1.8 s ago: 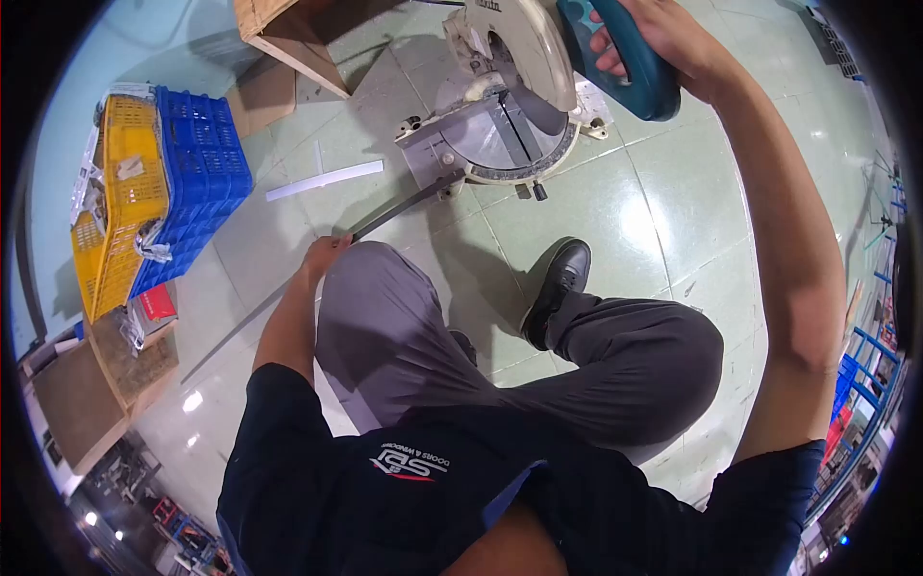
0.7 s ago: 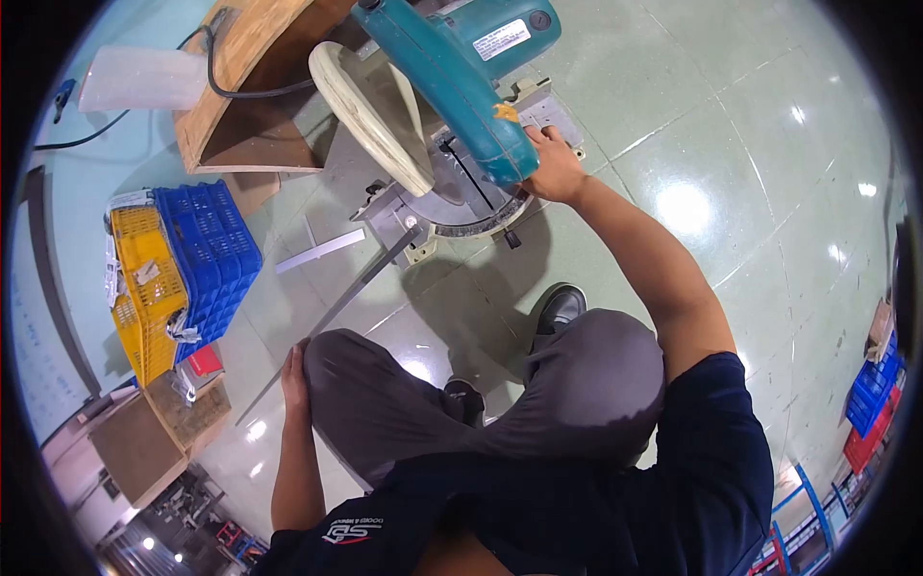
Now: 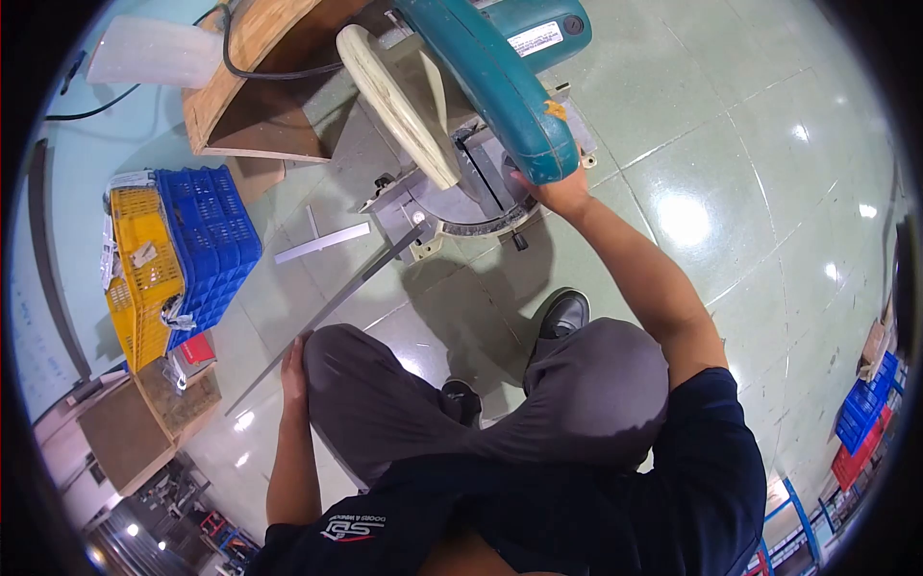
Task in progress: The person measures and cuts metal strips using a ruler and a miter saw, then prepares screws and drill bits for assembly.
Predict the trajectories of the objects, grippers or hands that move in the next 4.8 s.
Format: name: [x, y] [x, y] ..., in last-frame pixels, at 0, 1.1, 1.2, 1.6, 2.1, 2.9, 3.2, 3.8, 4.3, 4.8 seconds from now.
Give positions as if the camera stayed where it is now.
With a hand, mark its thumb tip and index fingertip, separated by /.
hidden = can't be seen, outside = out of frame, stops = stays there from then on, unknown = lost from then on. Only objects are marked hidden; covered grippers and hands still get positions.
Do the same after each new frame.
long gray metal strip: [320, 317] [316, 319] [320, 319] [328, 312] [333, 310] [335, 308] [339, 311] outside hidden hidden
small cut metal piece: hidden hidden hidden [538, 175] [548, 175] [544, 173] [585, 198] outside hidden hidden
left hand: [294, 337]/[310, 333] [293, 341]/[308, 335] [295, 341]/[309, 335] [299, 335]/[314, 329] [304, 327]/[319, 323] [302, 329]/[317, 325] [324, 339]/[337, 335] outside/[591, 561] unknown
right hand: [519, 173]/[526, 156] [537, 175]/[542, 166] [539, 176]/[543, 167] [539, 182]/[541, 170] [541, 189]/[550, 176] [538, 187]/[549, 171] [581, 194]/[582, 198] [770, 575]/outside unknown

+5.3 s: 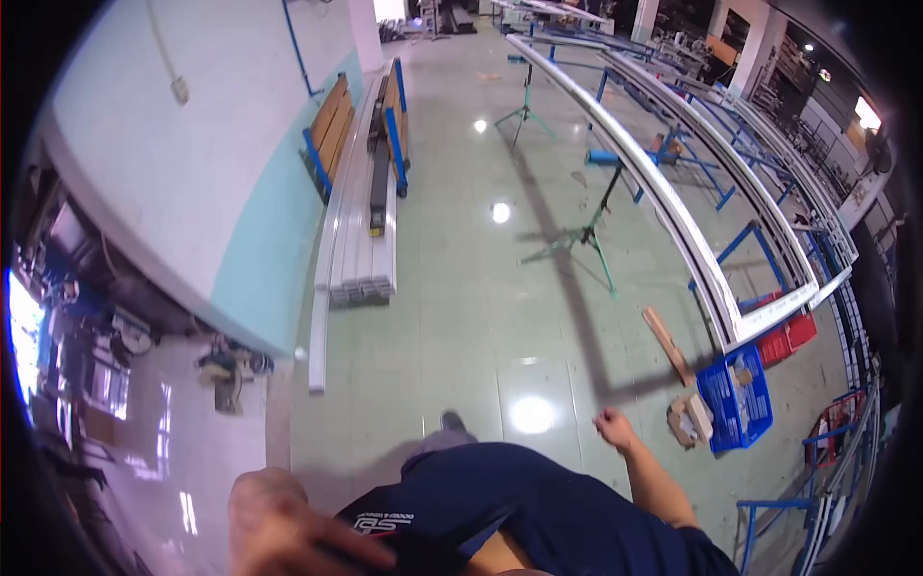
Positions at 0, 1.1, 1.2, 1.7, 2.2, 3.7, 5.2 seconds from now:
small cut metal piece: hidden [516, 91] [520, 94] [482, 30] [498, 29] [586, 36] hidden
left hand: outside [436, 0]/[432, 5] outside outside outside [589, 35]/[588, 35] [677, 65]/[677, 66]
right hand: [594, 421]/[596, 425] [515, 88]/[515, 89] [519, 90]/[518, 93] [482, 29]/[480, 29] [499, 27]/[498, 28] [594, 34]/[597, 35] [695, 79]/[696, 81]

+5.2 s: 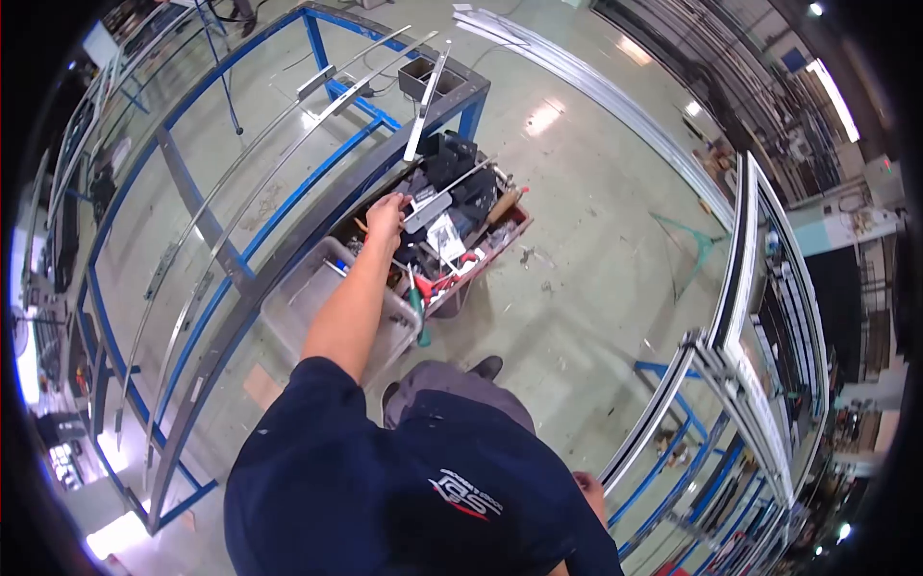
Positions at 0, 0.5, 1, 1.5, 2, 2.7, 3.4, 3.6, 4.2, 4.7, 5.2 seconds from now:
small cut metal piece: hidden hidden hidden hidden [405, 344] [378, 338] [357, 333] stops
cordless drill: hidden hidden hidden hidden hidden hidden hidden hidden [461, 215] [461, 217] [472, 197]
left hand: [400, 193]/[402, 192] [403, 167]/[408, 171] [404, 158]/[409, 165] [411, 227]/[411, 227] [373, 330]/[389, 331] [364, 321]/[358, 313] [433, 275]/[426, 272] [474, 235]/[460, 228] [458, 247]/[434, 232] [431, 220]/[413, 209] [431, 200]/[415, 190]
right hand: [570, 480]/[574, 476] [649, 306]/[648, 301] [624, 221]/[621, 219] [561, 146]/[556, 146] [468, 201]/[460, 198] [473, 209]/[457, 189] [468, 203]/[466, 195] [489, 182]/[489, 179] [456, 224]/[463, 203] [455, 230]/[460, 210] [474, 193]/[482, 188]

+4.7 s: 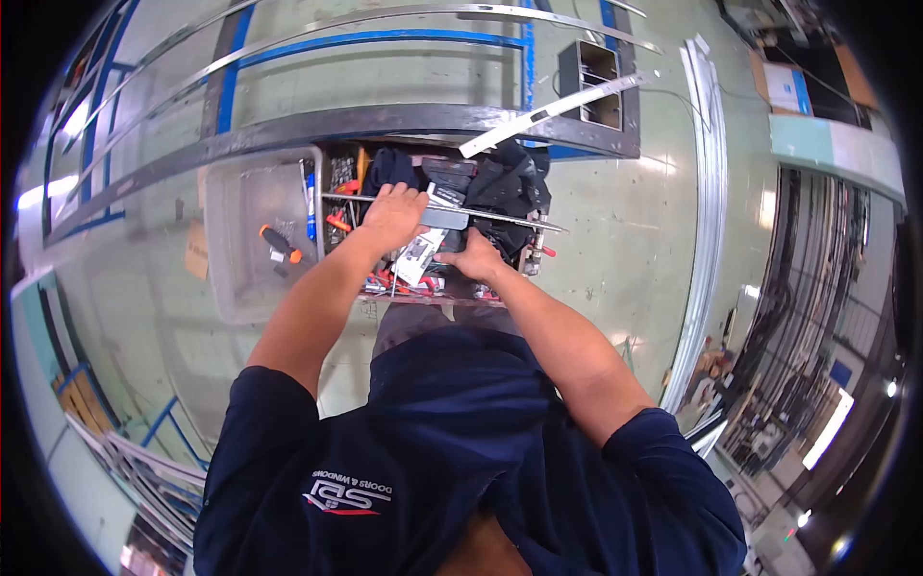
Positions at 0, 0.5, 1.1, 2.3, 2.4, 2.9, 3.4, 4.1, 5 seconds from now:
long lock rail with gray gearbox: [440, 216] [442, 215] [456, 187] [456, 250] stops
cordless drill: [459, 248] [478, 260] [537, 308] [559, 289] [574, 295] [524, 288] [516, 292] [513, 302] [572, 317]
twist drill bit: hidden hidden [438, 322] [458, 192] [471, 175] [462, 219] [474, 209] [448, 215] hidden
white printed packet: [420, 252] [428, 249] [437, 218] stops
left hand: [424, 231]/[420, 202] [431, 234]/[430, 204] [448, 214]/[437, 183] [497, 198]/[516, 217] [500, 218]/[518, 236] [490, 227]/[501, 236] [507, 224]/[503, 232] [454, 215]/[471, 225] [371, 191]/[356, 189]
right hand: [436, 260]/[468, 234] [479, 267]/[499, 255] [546, 320]/[543, 309] [558, 338]/[599, 281] [553, 329]/[574, 283] [508, 327]/[514, 305] [517, 309]/[521, 297] [519, 319]/[522, 297] [569, 342]/[574, 330]

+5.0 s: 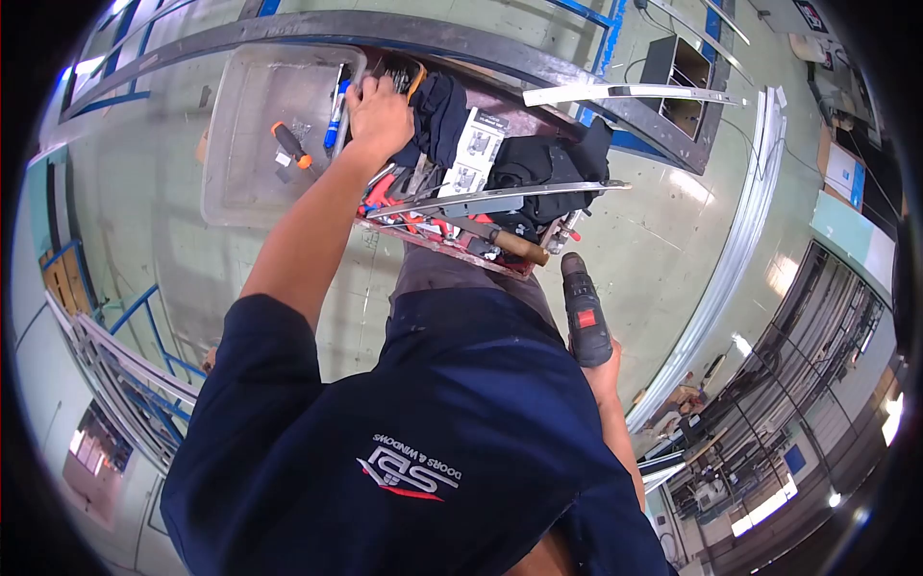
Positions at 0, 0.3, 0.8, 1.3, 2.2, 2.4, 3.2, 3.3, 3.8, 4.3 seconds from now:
rectangular tin of drill bits: [395, 84] [425, 117] [416, 115] [404, 122] stops
left hand: [409, 111]/[393, 105] [438, 138]/[434, 129] [431, 155]/[409, 138] [459, 146]/[447, 109] [453, 146]/[439, 112] [450, 140]/[434, 106] [437, 149]/[432, 129] [436, 149]/[431, 127] [435, 152]/[430, 126] [416, 164]/[386, 133]

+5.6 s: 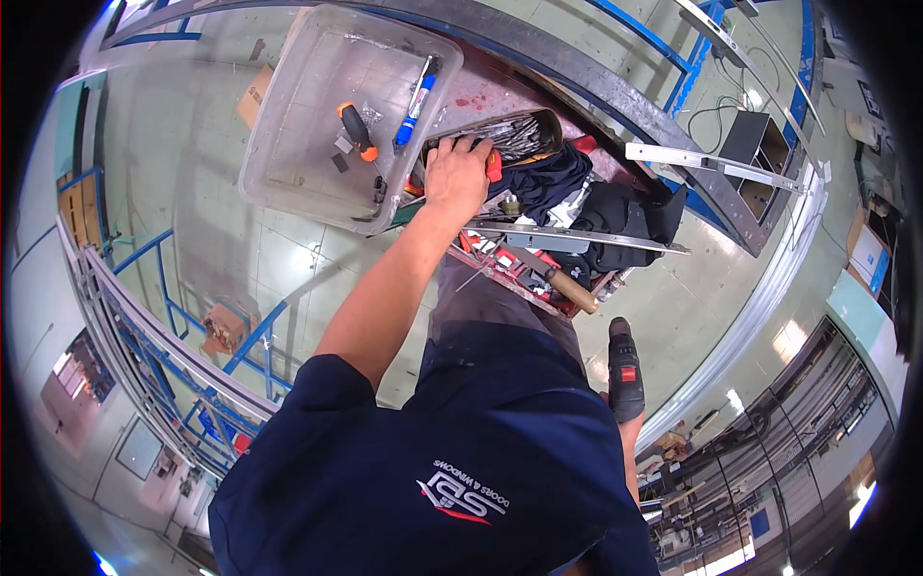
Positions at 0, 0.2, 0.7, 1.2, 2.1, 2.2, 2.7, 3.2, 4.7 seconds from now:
cordless drill: [626, 372] [627, 370] [626, 369] [626, 368] [585, 254] [582, 246] [579, 214] [606, 208] hidden
rectangular tin of drill bits: [496, 147] [496, 147] [496, 147] [496, 147] [496, 147] [496, 147] [496, 147] [482, 136] [568, 251]
dark navy cloth: [547, 180] [547, 180] [547, 180] [547, 180] [579, 187] [578, 193] [524, 200] [524, 200] hidden
red T-handle hex key: [493, 166] [493, 167] [490, 173] [464, 148] [554, 219] [554, 219] hidden hidden hidden
left hand: [478, 174]/[487, 140] [479, 168]/[488, 142] [494, 178]/[490, 155] [478, 153]/[476, 145] [553, 159]/[547, 150] [541, 148]/[536, 142] [475, 228]/[473, 225] [447, 166]/[448, 178] [447, 203]/[498, 201]
right hand: [604, 392]/[611, 394] [605, 392]/[611, 394] [606, 390]/[611, 393] [605, 389]/[612, 390] [593, 292]/[613, 254] [591, 283]/[612, 245] [587, 252]/[610, 219] [492, 202]/[489, 162] [705, 285]/[675, 237]

